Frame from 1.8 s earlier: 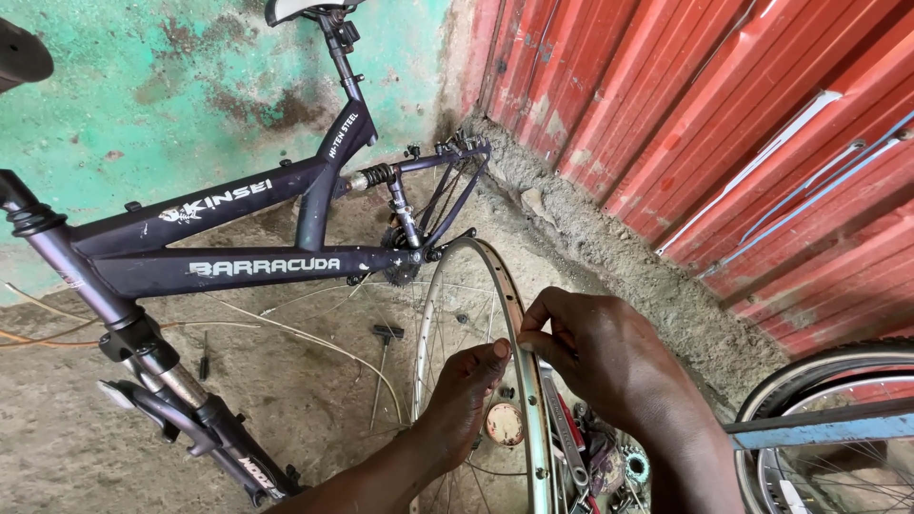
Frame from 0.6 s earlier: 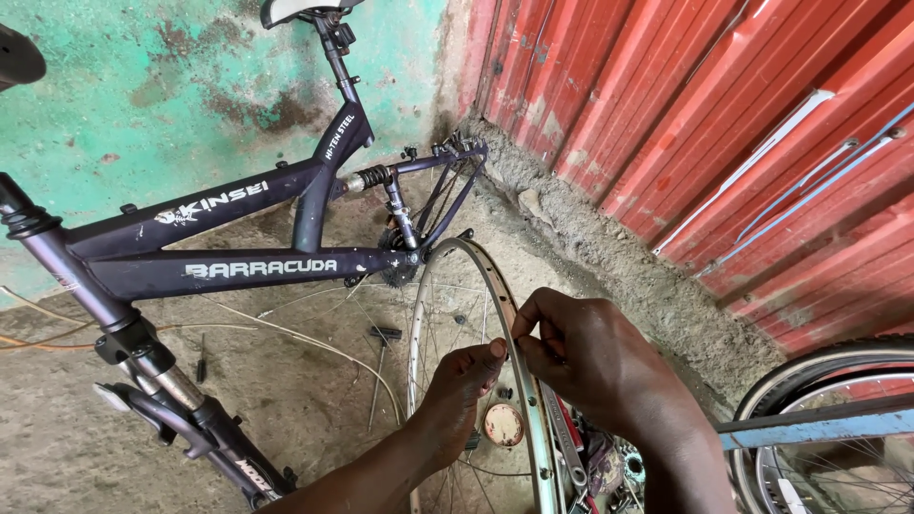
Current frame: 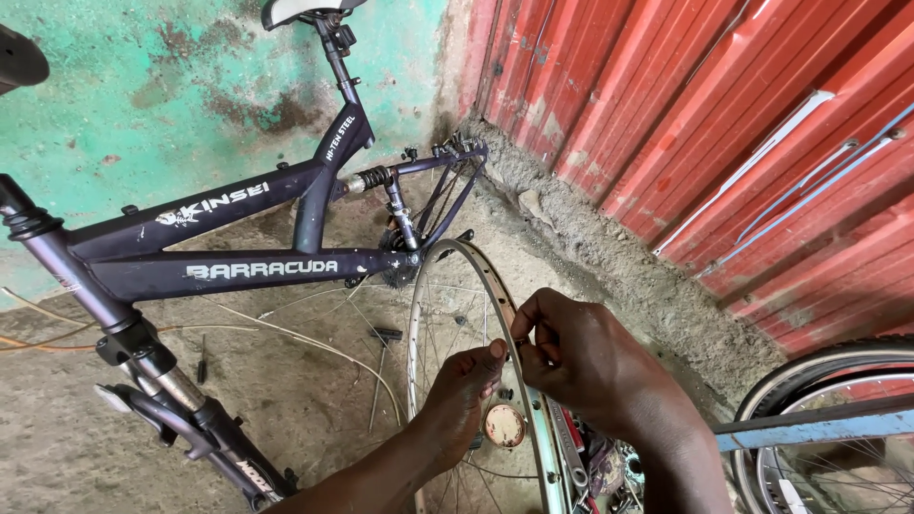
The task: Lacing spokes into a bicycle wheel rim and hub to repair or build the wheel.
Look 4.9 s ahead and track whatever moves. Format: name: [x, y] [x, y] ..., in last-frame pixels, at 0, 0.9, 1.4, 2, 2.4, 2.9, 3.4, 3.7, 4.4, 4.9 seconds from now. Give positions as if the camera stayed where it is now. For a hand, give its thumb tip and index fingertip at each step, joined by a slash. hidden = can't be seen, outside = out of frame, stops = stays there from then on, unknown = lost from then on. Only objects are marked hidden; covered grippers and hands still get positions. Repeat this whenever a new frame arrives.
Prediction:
left hand: [502, 343]/[470, 385] [498, 344]/[472, 387] [500, 339]/[471, 385] [498, 341]/[479, 352] [482, 332]/[487, 344] [512, 344]/[526, 368] [478, 320]/[481, 315] [491, 319]/[489, 356] [499, 317]/[526, 337] [499, 315]/[528, 337]
right hand: [536, 360]/[515, 354] [520, 363]/[517, 362] [507, 355]/[516, 358] [504, 344]/[510, 344] [555, 328]/[538, 325] [554, 301]/[537, 304] [543, 298]/[531, 296] [534, 313]/[522, 307] [517, 317]/[510, 312] [523, 325]/[513, 319]

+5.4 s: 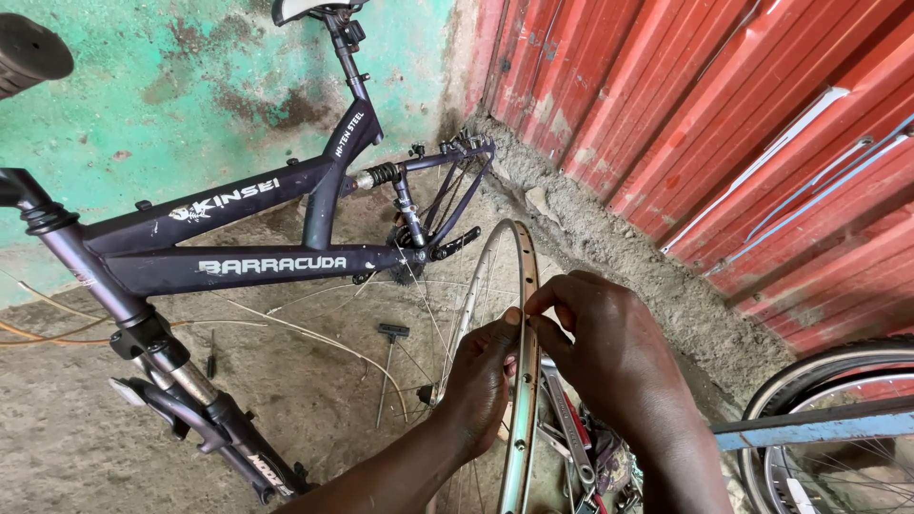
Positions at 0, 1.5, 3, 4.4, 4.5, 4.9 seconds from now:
left hand: [517, 313]/[544, 327] [520, 314]/[539, 343] [520, 315]/[522, 352] [523, 318]/[513, 363] [524, 318]/[518, 359] [523, 315]/[504, 360]

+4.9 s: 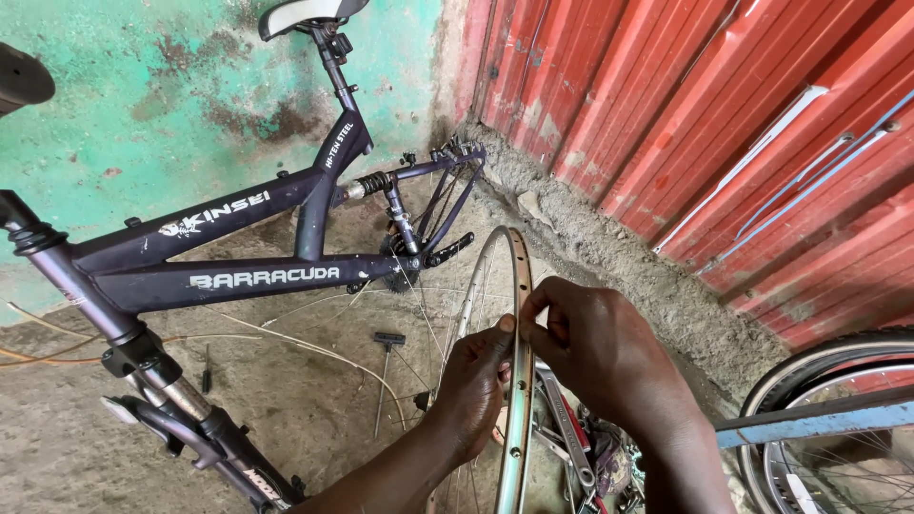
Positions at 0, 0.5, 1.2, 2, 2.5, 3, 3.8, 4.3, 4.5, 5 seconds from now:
silver spoked bicycle wheel: [486, 383] [492, 385] [500, 399] [510, 404] [491, 387] [452, 373] [435, 395] [401, 379] [413, 376] [441, 392]
left hand: [511, 320]/[494, 365] [514, 322]/[553, 357] [525, 334]/[541, 370] [560, 369]/[572, 395] [498, 313]/[491, 297] [483, 426]/[458, 397] [477, 411]/[465, 416] [420, 377]/[409, 404] [432, 377]/[416, 408] [455, 381]/[435, 413]
right hand: [522, 327]/[527, 328] [547, 305]/[544, 317] [548, 347]/[543, 351] [588, 285]/[555, 287] [624, 292]/[594, 281] [594, 277]/[645, 257] [551, 290]/[596, 249] [531, 304]/[515, 320] [509, 303]/[488, 304] [482, 316]/[463, 326]

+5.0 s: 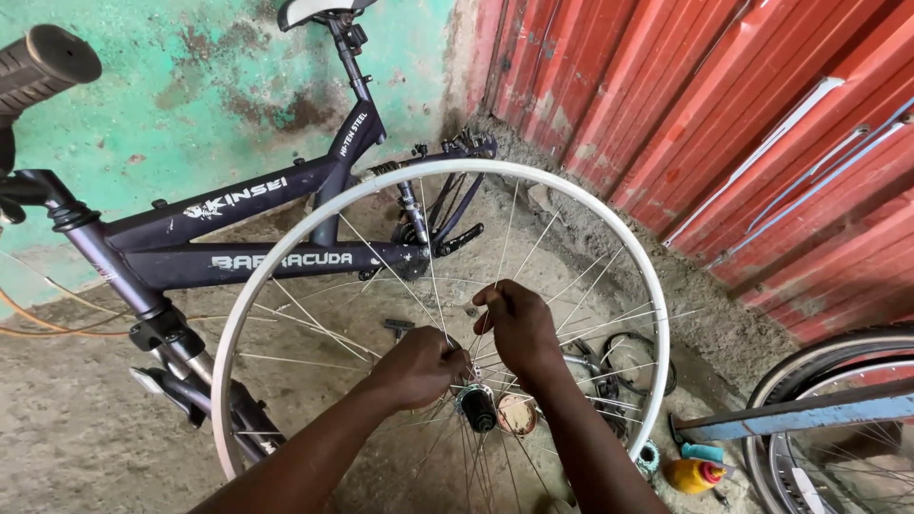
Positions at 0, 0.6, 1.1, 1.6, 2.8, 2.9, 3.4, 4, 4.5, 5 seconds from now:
silver spoked bicycle wheel: [450, 368] [439, 378] [432, 374] [457, 366] [472, 372] [473, 364] [468, 360] [473, 383] [458, 402] [431, 372]
left hand: [463, 359]/[444, 390] [449, 355]/[434, 385] [448, 346]/[438, 384] [455, 339]/[453, 353] [477, 371]/[452, 353] [484, 362]/[439, 321] [486, 364]/[476, 359] [484, 375]/[465, 392] [475, 393]/[461, 400] [436, 340]/[435, 351]
right hand: [491, 296]/[472, 306] [502, 319]/[488, 333] [540, 287]/[515, 295] [494, 286]/[482, 338] [499, 304]/[487, 351] [509, 294]/[492, 337] [508, 283]/[489, 329] [524, 294]/[520, 297] [513, 295]/[505, 289] [490, 366]/[490, 353]

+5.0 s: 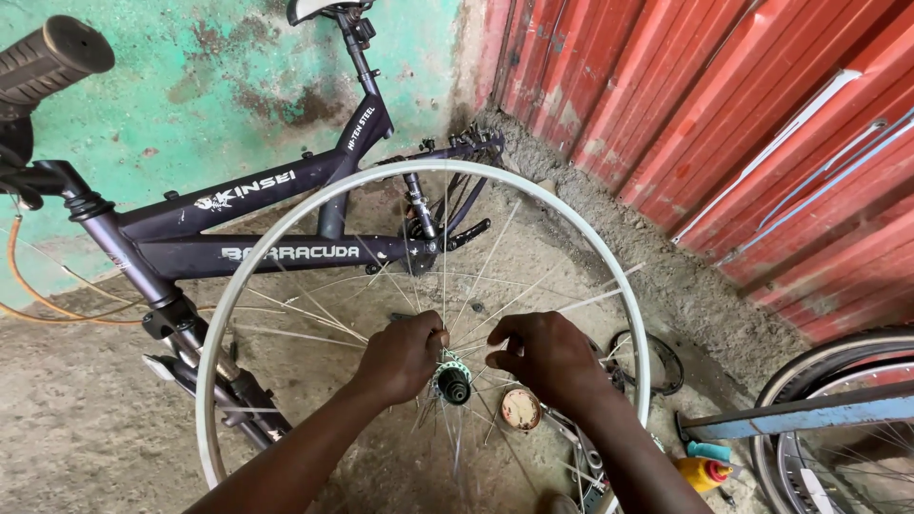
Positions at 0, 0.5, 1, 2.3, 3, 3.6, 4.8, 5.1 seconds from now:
silver spoked bicycle wheel: [436, 364] [459, 376] [462, 375] [454, 363] [447, 364] [460, 368] [448, 355] [450, 359]
left hand: [441, 333]/[440, 344] [456, 360]/[453, 356] [452, 351]/[453, 357] [447, 338]/[449, 343] [444, 333]/[451, 345] [463, 346]/[469, 359] [480, 362]/[481, 376] [483, 367]/[488, 370]
right hand: [494, 358]/[494, 345] [498, 357]/[497, 352] [510, 345]/[518, 340] [504, 376]/[516, 371] [511, 321]/[509, 310] [487, 310]/[499, 280] [526, 261]/[496, 283] [521, 267]/[497, 307]

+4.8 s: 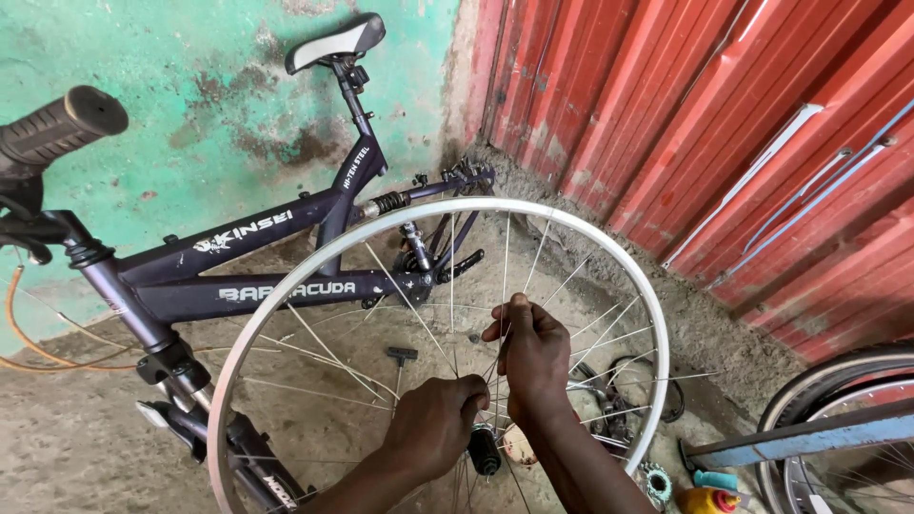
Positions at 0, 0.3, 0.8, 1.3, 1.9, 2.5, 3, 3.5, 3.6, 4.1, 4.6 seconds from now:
silver spoked bicycle wheel: [447, 393] [449, 397] [474, 354] [471, 393] [462, 382] [464, 385] [464, 386] [467, 392] [467, 391] [467, 384] [474, 382]
left hand: [479, 398]/[480, 413] [482, 403]/[487, 405] [526, 396]/[519, 388] [444, 314]/[487, 320] [454, 328]/[470, 311] [470, 327]/[486, 344] [469, 337]/[475, 370] [462, 335]/[455, 369] [474, 333]/[488, 362] [478, 349]/[466, 375] [480, 358]/[476, 384]
right hand: [520, 296]/[492, 318] [515, 302]/[494, 342] [535, 297]/[516, 326] [504, 326]/[496, 359] [488, 330]/[481, 364] [491, 331]/[485, 374] [487, 335]/[471, 372] [480, 346]/[479, 388] [474, 357]/[477, 388] [486, 343]/[472, 364] [495, 332]/[477, 359]

